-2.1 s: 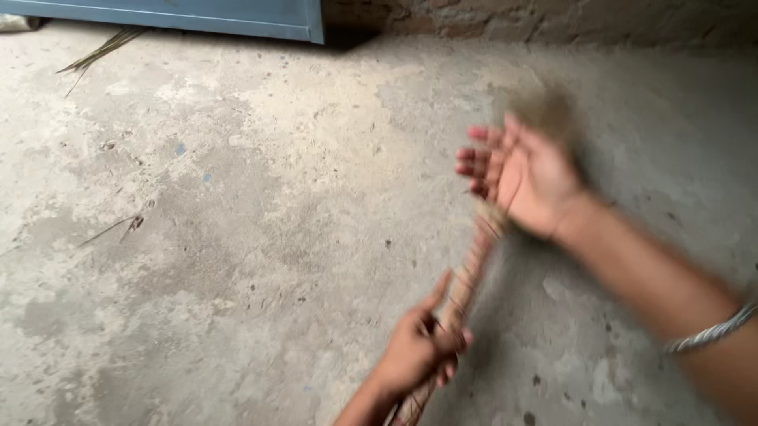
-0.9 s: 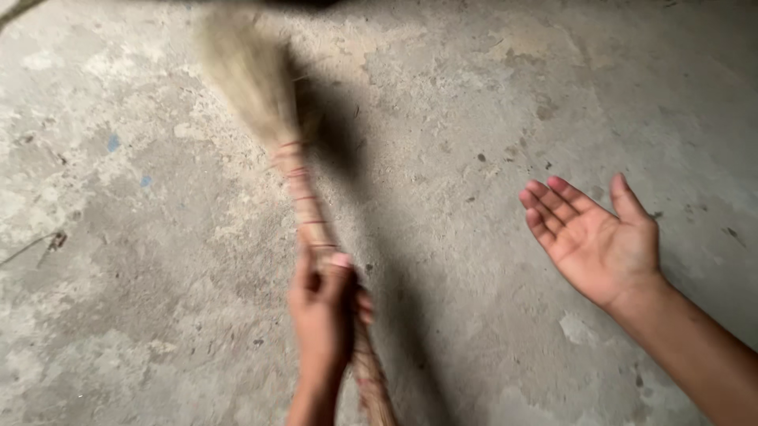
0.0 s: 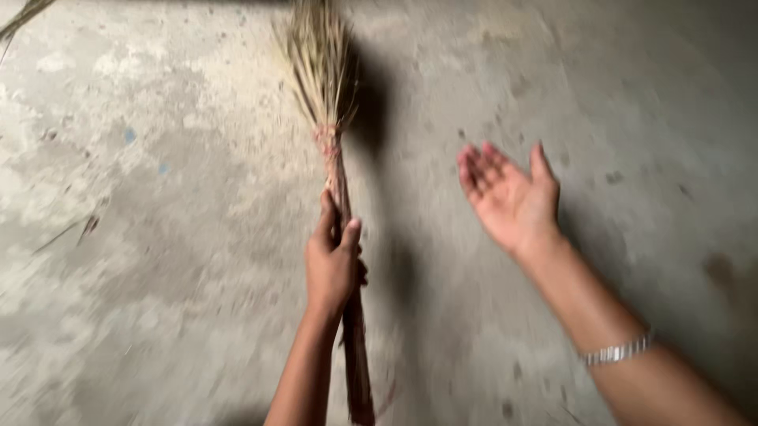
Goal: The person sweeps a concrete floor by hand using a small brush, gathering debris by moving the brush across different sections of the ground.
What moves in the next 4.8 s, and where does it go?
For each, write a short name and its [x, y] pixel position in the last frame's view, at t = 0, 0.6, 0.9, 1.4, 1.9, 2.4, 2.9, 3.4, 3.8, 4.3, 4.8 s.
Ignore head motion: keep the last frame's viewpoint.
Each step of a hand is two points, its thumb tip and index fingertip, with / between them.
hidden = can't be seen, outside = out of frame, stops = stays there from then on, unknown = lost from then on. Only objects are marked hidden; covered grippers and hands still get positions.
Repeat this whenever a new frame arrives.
straw hand broom with red binding: [338, 189] [382, 259] [457, 252] [283, 274] [485, 277] [147, 297] [414, 252] [364, 206] [262, 265] [480, 244] [303, 214]
left hand: [353, 225]/[323, 195] [402, 307]/[370, 237] [479, 304]/[450, 238] [296, 312]/[290, 286] [460, 336]/[475, 284] [188, 309]/[187, 288] [392, 300]/[399, 265] [354, 272]/[349, 269] [270, 305]/[260, 262] [448, 277]/[452, 258] [320, 246]/[329, 266]
right hand: [538, 143]/[483, 150] [711, 201]/[611, 240] [581, 140]/[506, 166] [572, 190]/[521, 188] [535, 168]/[477, 168] [600, 226]/[547, 216] [524, 191]/[477, 192] [428, 251]/[442, 216] [431, 258]/[444, 223] stops

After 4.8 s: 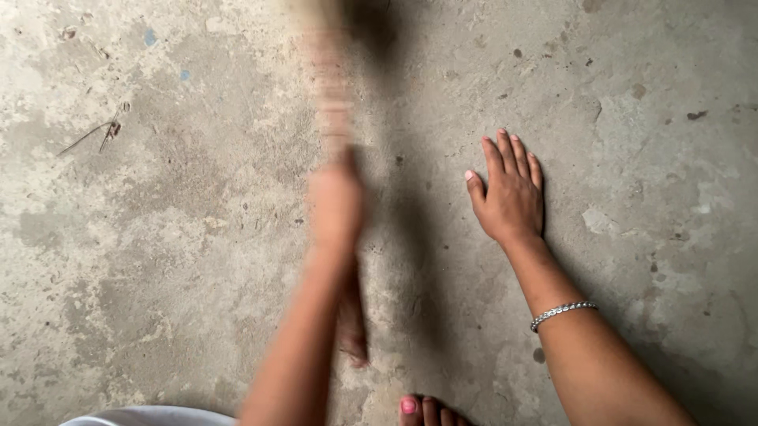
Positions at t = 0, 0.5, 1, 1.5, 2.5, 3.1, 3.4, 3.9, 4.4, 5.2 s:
straw hand broom with red binding: [335, 112] [262, 142] [578, 205] [296, 99] [550, 177] [397, 124] [436, 163] [481, 131] [224, 133] [225, 115]
left hand: [352, 149]/[359, 174] [282, 197]/[270, 176] [523, 226]/[572, 194] [314, 136]/[332, 157] [498, 228]/[492, 224] [389, 190]/[390, 186] [394, 218]/[393, 216] [461, 205]/[459, 200] [242, 175]/[244, 159] [279, 144]/[285, 169]
right hand: [468, 173]/[487, 137] [467, 173]/[486, 138] [468, 175]/[484, 139] [466, 173]/[484, 139] [524, 106]/[517, 99] [513, 102]/[503, 98] [496, 130]/[489, 123] [505, 112]/[496, 106] [516, 133]/[508, 126] [512, 142]/[511, 122]

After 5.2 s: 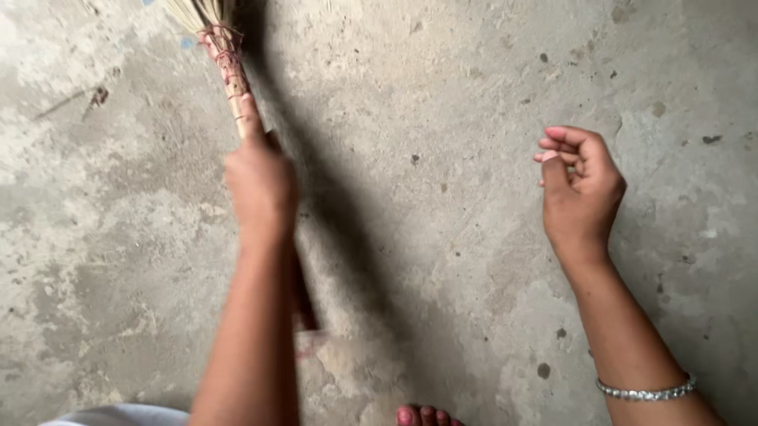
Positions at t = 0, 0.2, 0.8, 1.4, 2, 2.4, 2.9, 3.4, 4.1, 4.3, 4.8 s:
straw hand broom with red binding: [240, 101] [459, 102] [291, 89] [169, 130] [438, 144] [247, 88] [280, 121] [672, 131] [569, 79] [674, 136] [536, 65]
left hand: [296, 138]/[299, 164] [447, 171]/[440, 169] [318, 142]/[330, 168] [213, 177]/[218, 185] [411, 211]/[406, 213] [271, 143]/[274, 168] [281, 168]/[279, 176] [383, 171]/[378, 125] [335, 220]/[314, 132] stops
right hand: [550, 157]/[551, 137] [566, 154]/[566, 138] [539, 155]/[532, 144] [527, 158]/[518, 150] [563, 164]/[553, 159] [524, 158]/[516, 149] [550, 168]/[540, 162] [621, 163]/[682, 136] [525, 143]/[570, 78] [576, 141]/[626, 88] [503, 141]/[525, 81]

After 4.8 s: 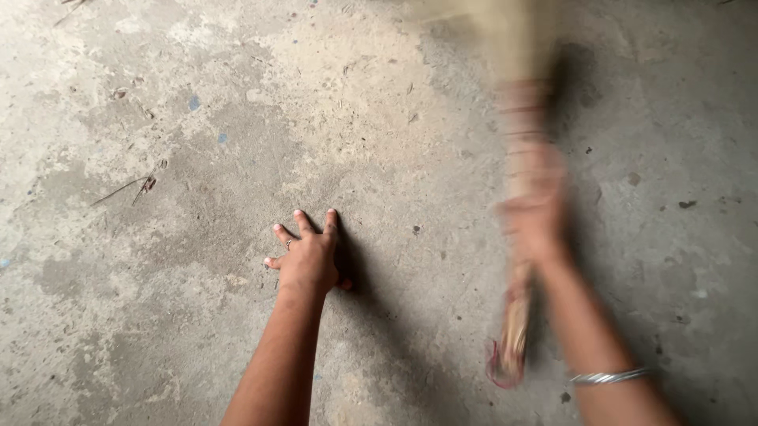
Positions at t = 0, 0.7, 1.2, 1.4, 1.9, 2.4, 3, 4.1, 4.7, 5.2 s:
straw hand broom with red binding: [526, 148] [462, 168] [411, 198] [497, 156] [425, 188] [544, 157] [591, 157] [370, 192] [386, 193] [621, 123]
left hand: [350, 285]/[332, 207] [351, 285]/[333, 207] [345, 282]/[333, 206] [341, 276]/[333, 207] [334, 266]/[328, 215] [332, 261]/[327, 222] [330, 242]/[327, 222] [338, 266]/[324, 222] [331, 259]/[333, 241] [335, 262]/[331, 237]
right hand: [502, 212]/[518, 160] [472, 230]/[484, 174] [429, 251]/[421, 194] [491, 221]/[512, 165] [428, 245]/[423, 194] [530, 195]/[556, 147] [565, 184]/[602, 138] [412, 237]/[401, 174] [404, 250]/[401, 184] [593, 173]/[644, 130]

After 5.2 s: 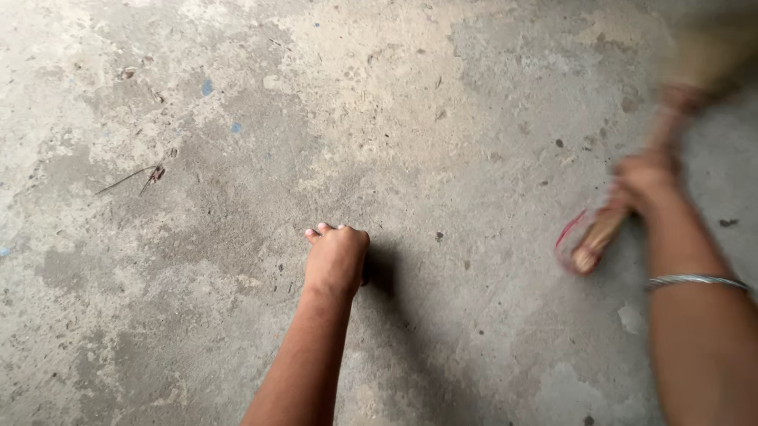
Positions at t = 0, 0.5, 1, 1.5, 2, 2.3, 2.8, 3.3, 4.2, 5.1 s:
straw hand broom with red binding: [660, 140] [655, 150] [390, 211] [574, 220] [714, 195] [510, 183] [715, 226] [467, 179] [661, 201] [576, 211]
left hand: [350, 270]/[347, 244] [350, 275]/[343, 238] [359, 277]/[339, 227] [393, 301]/[342, 227] [392, 290]/[341, 221] [392, 296]/[339, 224] [397, 292]/[338, 225] [396, 292]/[338, 225] [392, 297]/[338, 225] [390, 299]/[338, 224]
right hand: [625, 190]/[684, 148] [607, 215]/[672, 166] [423, 267]/[415, 190] [504, 261]/[534, 210] [635, 217]/[705, 188] [496, 245]/[527, 189] [653, 219]/[709, 214] [464, 255]/[490, 186] [608, 227]/[653, 205] [531, 242]/[581, 206]

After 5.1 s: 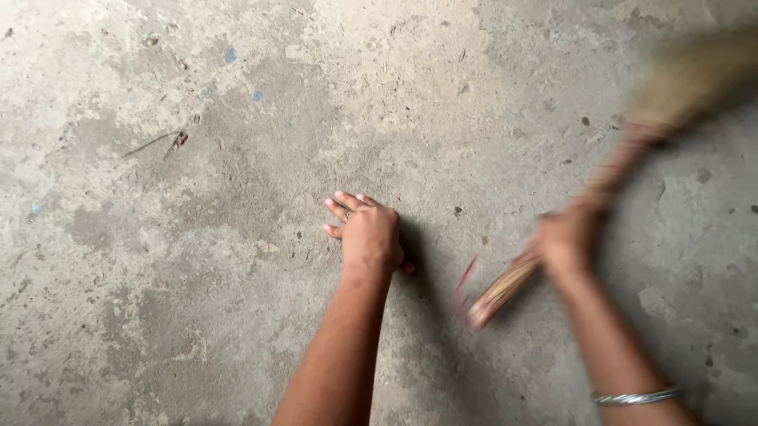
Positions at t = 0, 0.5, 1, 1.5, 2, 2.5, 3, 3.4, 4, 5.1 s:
straw hand broom with red binding: [604, 183] [603, 140] [398, 188] [588, 176] [624, 151] [407, 186] [542, 168] [615, 137] [494, 158] [631, 186]
left hand: [407, 267]/[357, 191] [408, 265]/[356, 190] [398, 244]/[353, 184] [409, 269]/[358, 194] [408, 265]/[358, 191] [397, 240]/[352, 184] [408, 266]/[357, 192] stops
right hand: [553, 215]/[609, 179] [566, 212]/[617, 160] [434, 274]/[427, 199] [524, 223]/[567, 184] [571, 211]/[619, 174] [433, 268]/[451, 191] [518, 231]/[558, 174] [574, 207]/[629, 144] [494, 239]/[513, 175] [574, 214]/[624, 197]

